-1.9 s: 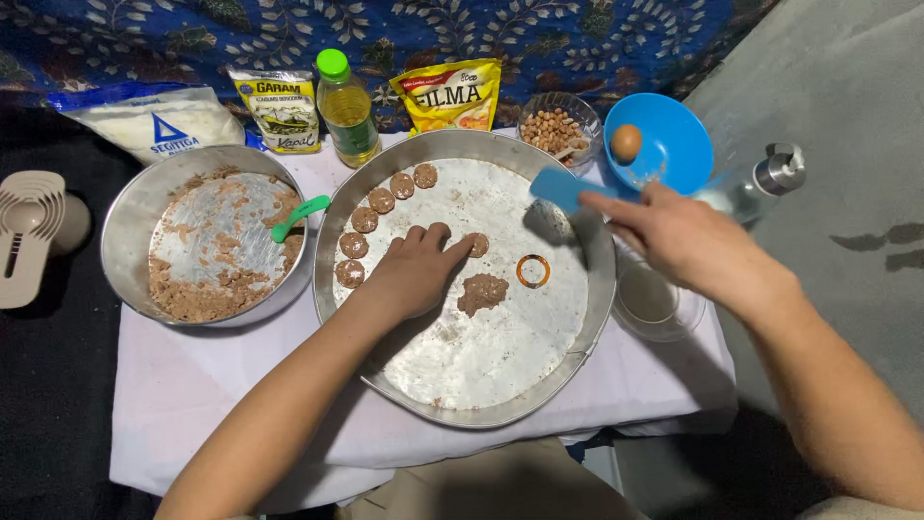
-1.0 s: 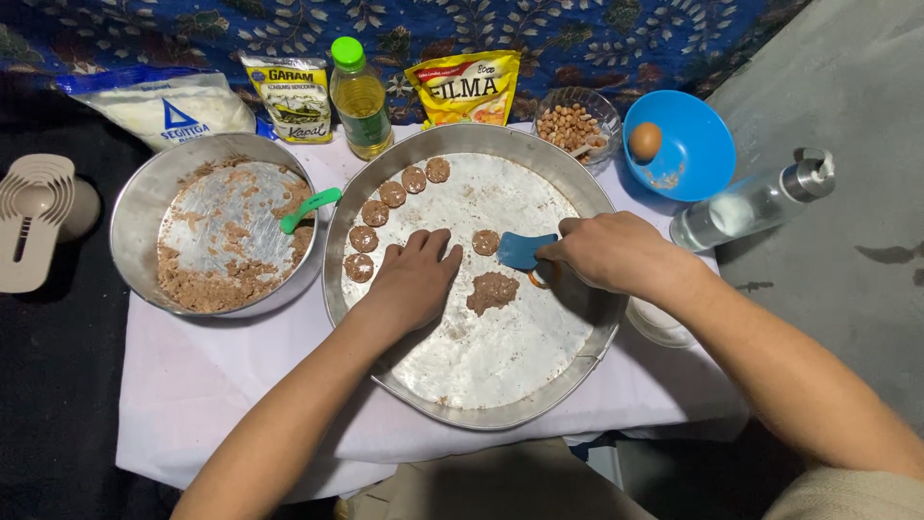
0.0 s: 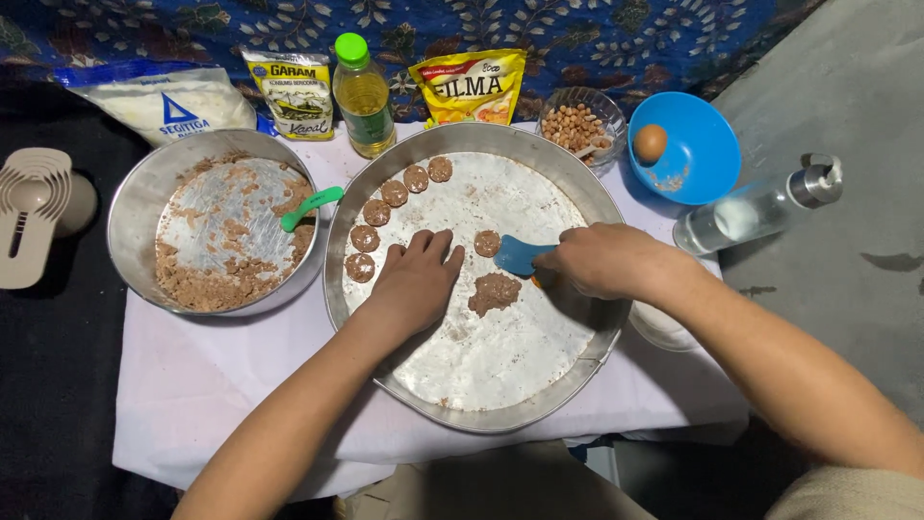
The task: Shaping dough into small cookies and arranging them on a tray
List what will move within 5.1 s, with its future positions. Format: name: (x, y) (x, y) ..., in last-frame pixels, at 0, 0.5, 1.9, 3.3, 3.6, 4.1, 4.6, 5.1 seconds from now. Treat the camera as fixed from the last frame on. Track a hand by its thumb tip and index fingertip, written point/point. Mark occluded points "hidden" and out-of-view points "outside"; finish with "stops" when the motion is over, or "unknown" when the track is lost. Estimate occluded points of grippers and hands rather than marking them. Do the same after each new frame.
blue spatula: (540, 259) (528, 263) (519, 174) (553, 169) (691, 156) (673, 182) (680, 201) (680, 201)
orange ring cutter: (541, 276) (541, 276) (541, 276) (541, 276) (541, 276) (541, 276) (542, 273) (503, 236)
round dough cookie: (488, 243) (487, 240) (466, 169) stops
left hand: (437, 275)/(460, 256) (436, 276)/(459, 256) (457, 249)/(469, 227) (476, 218)/(480, 178) (473, 282)/(490, 215) (436, 317)/(449, 288) (480, 342)/(488, 292) (477, 343)/(486, 296)
right hand: (569, 270)/(556, 276) (546, 281)/(533, 272) (535, 184)/(510, 187) (568, 181)/(546, 190) (714, 198)/(705, 156) (671, 202)/(679, 201) (563, 270)/(549, 261) (518, 226)/(515, 216)

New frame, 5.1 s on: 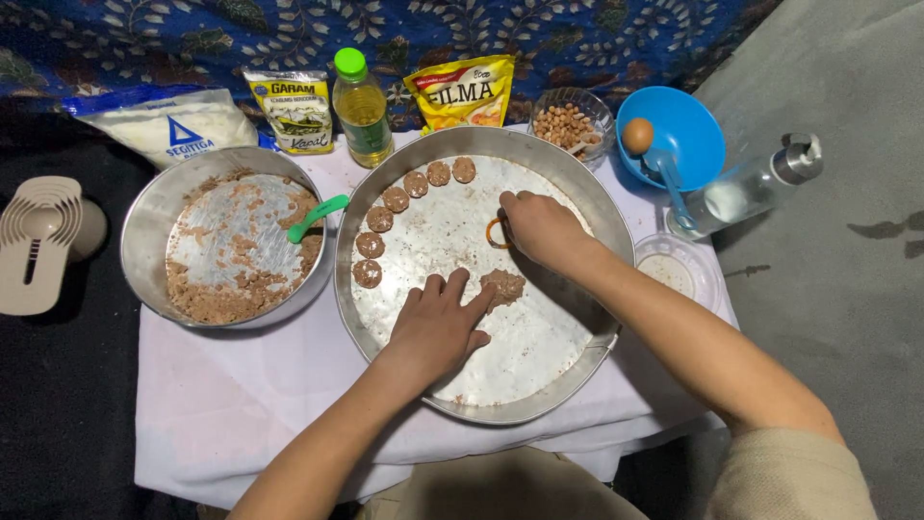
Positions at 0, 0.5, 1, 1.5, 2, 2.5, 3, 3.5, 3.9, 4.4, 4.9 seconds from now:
green measuring spoon: (316, 215) (316, 215) (309, 227) (304, 197) (325, 196) (440, 184) (532, 212) (459, 199) (433, 197) (317, 196) (139, 184)
small metal dough pan: (224, 238) (224, 238) (224, 238) (224, 238) (241, 247) (238, 232) (244, 231) stops
left hand: (484, 335)/(490, 290) (473, 329)/(484, 284) (227, 352)/(240, 327) (319, 253)/(324, 230) (269, 334)/(294, 332) (288, 315)/(300, 307) (336, 229)/(289, 163) (343, 244)/(318, 183) (323, 231)/(310, 197) (268, 213)/(278, 170) (154, 190)/(156, 209)
right hand: (515, 222)/(511, 212) (526, 219)/(513, 201) (322, 219)/(309, 197) (330, 199)/(313, 189) (356, 194)/(330, 181) (483, 187)/(465, 168) (579, 218)/(565, 199) (512, 197)/(491, 183) (479, 197)/(459, 182) (361, 191)/(336, 185) (321, 183)/(327, 166)

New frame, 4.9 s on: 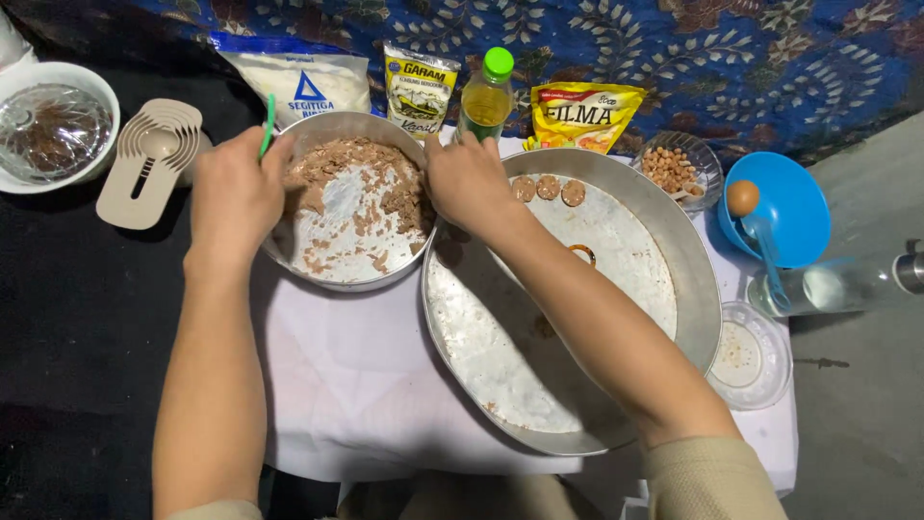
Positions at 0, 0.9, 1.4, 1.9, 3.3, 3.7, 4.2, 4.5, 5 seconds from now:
green measuring spoon: (269, 133) (445, 119) (604, 157) (597, 155) (551, 123) (470, 129) (456, 128) (461, 131) (545, 146)
small metal dough pan: (346, 201) (541, 225) (644, 248) (634, 247) (605, 218) (533, 222) (519, 221) (523, 224) (595, 232)
handful of crumbly dough: hidden hidden hidden hidden (758, 255) (685, 311) (673, 327) (686, 329) (686, 329)
left hand: (282, 143)/(276, 160) (469, 199)/(445, 126) (632, 176)/(608, 138) (617, 179)/(603, 157) (570, 146)/(550, 150) (483, 161)/(477, 171) (467, 163)/(455, 175) (473, 168)/(458, 181) (575, 164)/(531, 177)
right hand: (427, 172)/(435, 157) (682, 217)/(681, 209) (663, 276)/(667, 226) (670, 293)/(641, 255) (664, 261)/(670, 253) (632, 323)/(640, 319) (633, 319)/(641, 327) (654, 323)/(631, 313) (632, 285)/(638, 249)

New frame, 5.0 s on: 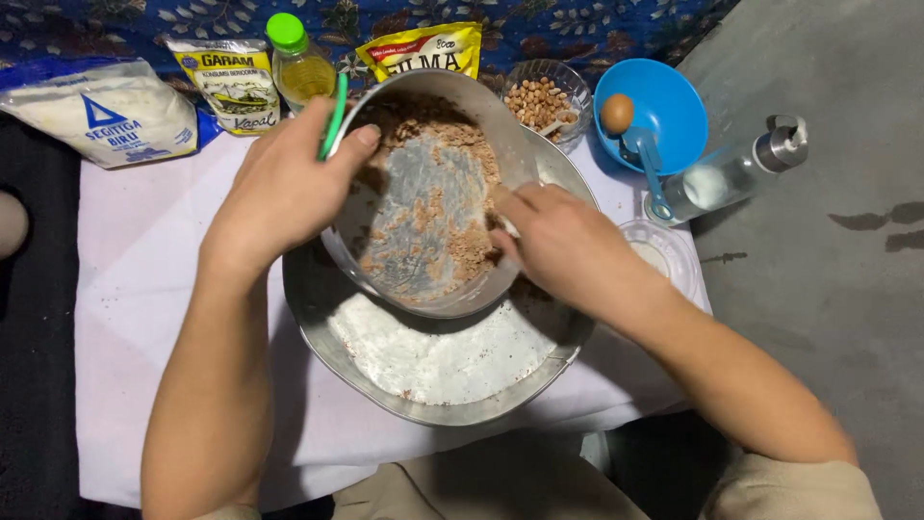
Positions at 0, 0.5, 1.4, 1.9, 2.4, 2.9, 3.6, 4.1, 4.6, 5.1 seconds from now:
green measuring spoon: (335, 116) (389, 104) (326, 114) (159, 266) (42, 372) (53, 302) (117, 198) (436, 203) (435, 209) (465, 219)
small metal dough pan: (427, 195) (464, 191) (427, 199) (249, 228) (122, 248) (157, 237) (163, 229) stops
left hand: (371, 129)/(341, 153) (423, 125)/(392, 129) (362, 137)/(346, 147) unknown
right hand: (494, 238)/(492, 199) (482, 240)/(500, 239) (528, 221)/(529, 218) (548, 268)/(534, 268) (543, 264)/(523, 262) (532, 262)/(531, 260) (541, 263)/(549, 265) (542, 262)/(535, 259) (548, 254)/(536, 249) (542, 256)/(537, 248)

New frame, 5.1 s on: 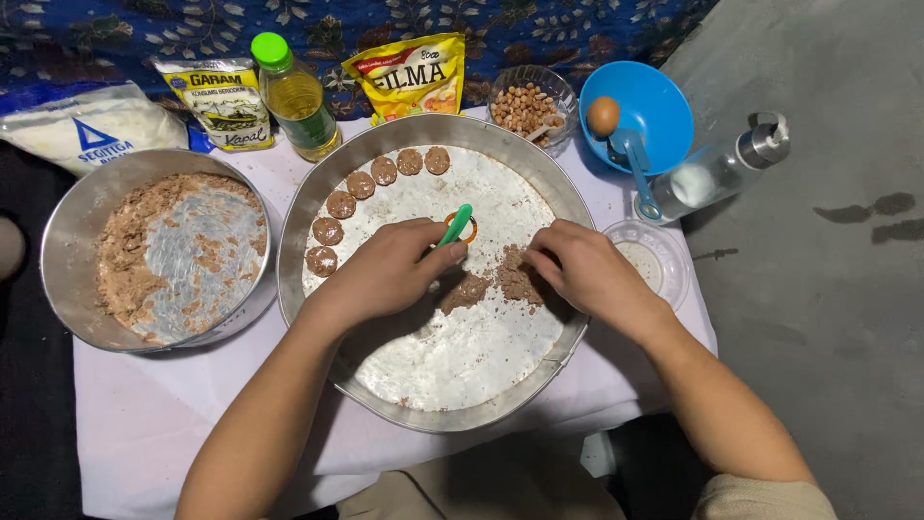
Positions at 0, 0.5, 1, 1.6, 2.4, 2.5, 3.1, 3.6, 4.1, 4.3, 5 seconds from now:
green measuring spoon: (455, 228) (445, 205) (385, 218) (403, 216) (475, 211) (476, 209) (128, 222) (166, 279) stops
handful of crumbly dough: (520, 276) (515, 283) hidden hidden (493, 289) stops
left hand: (463, 248)/(445, 266) (459, 224)/(442, 245) (404, 219)/(392, 242) (420, 217)/(407, 243) (491, 217)/(500, 210) (494, 222)/(504, 216) (153, 240)/(131, 253) (167, 247)/(137, 247) (299, 214)/(299, 186) (287, 238)/(289, 202) (278, 303)/(273, 229)
right hand: (534, 262)/(529, 254) (505, 256)/(493, 244) (509, 286)/(494, 285) (511, 296)/(500, 292) (478, 265)/(481, 262) (481, 258)/(481, 271) (532, 277)/(507, 262) (532, 279)/(511, 267) (520, 313)/(493, 281) (534, 292)/(522, 273) (548, 233)/(528, 214)

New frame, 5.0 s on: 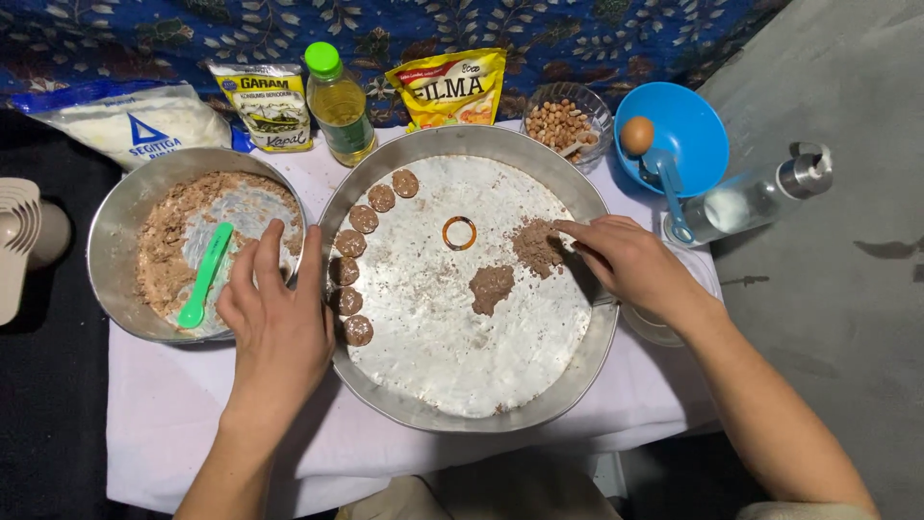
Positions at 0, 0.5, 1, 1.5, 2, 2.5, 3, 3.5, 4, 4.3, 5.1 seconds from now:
orange ring cutter: (459, 233) (459, 233) (459, 233) (459, 233) (459, 233) (459, 233) (499, 251) (449, 207) (451, 207) (464, 207) (464, 207)
left hand: (312, 302)/(314, 231) (440, 261)/(452, 250) (439, 274)/(464, 248) (432, 269)/(461, 246) (426, 305)/(435, 280) (417, 296)/(434, 272) (416, 294)/(438, 263) (409, 298)/(430, 263) (418, 296)/(430, 261) (428, 292)/(440, 257) (436, 257)/(456, 218)
right hand: (580, 249)/(561, 229) (545, 248)/(515, 222) (547, 243)/(510, 223) (550, 277)/(523, 230) (554, 298)/(540, 278) (485, 432)/(487, 422) (507, 276)/(507, 271) (487, 238)/(460, 216) (489, 240)/(459, 206) (605, 183)/(583, 143) (642, 273)/(622, 250)

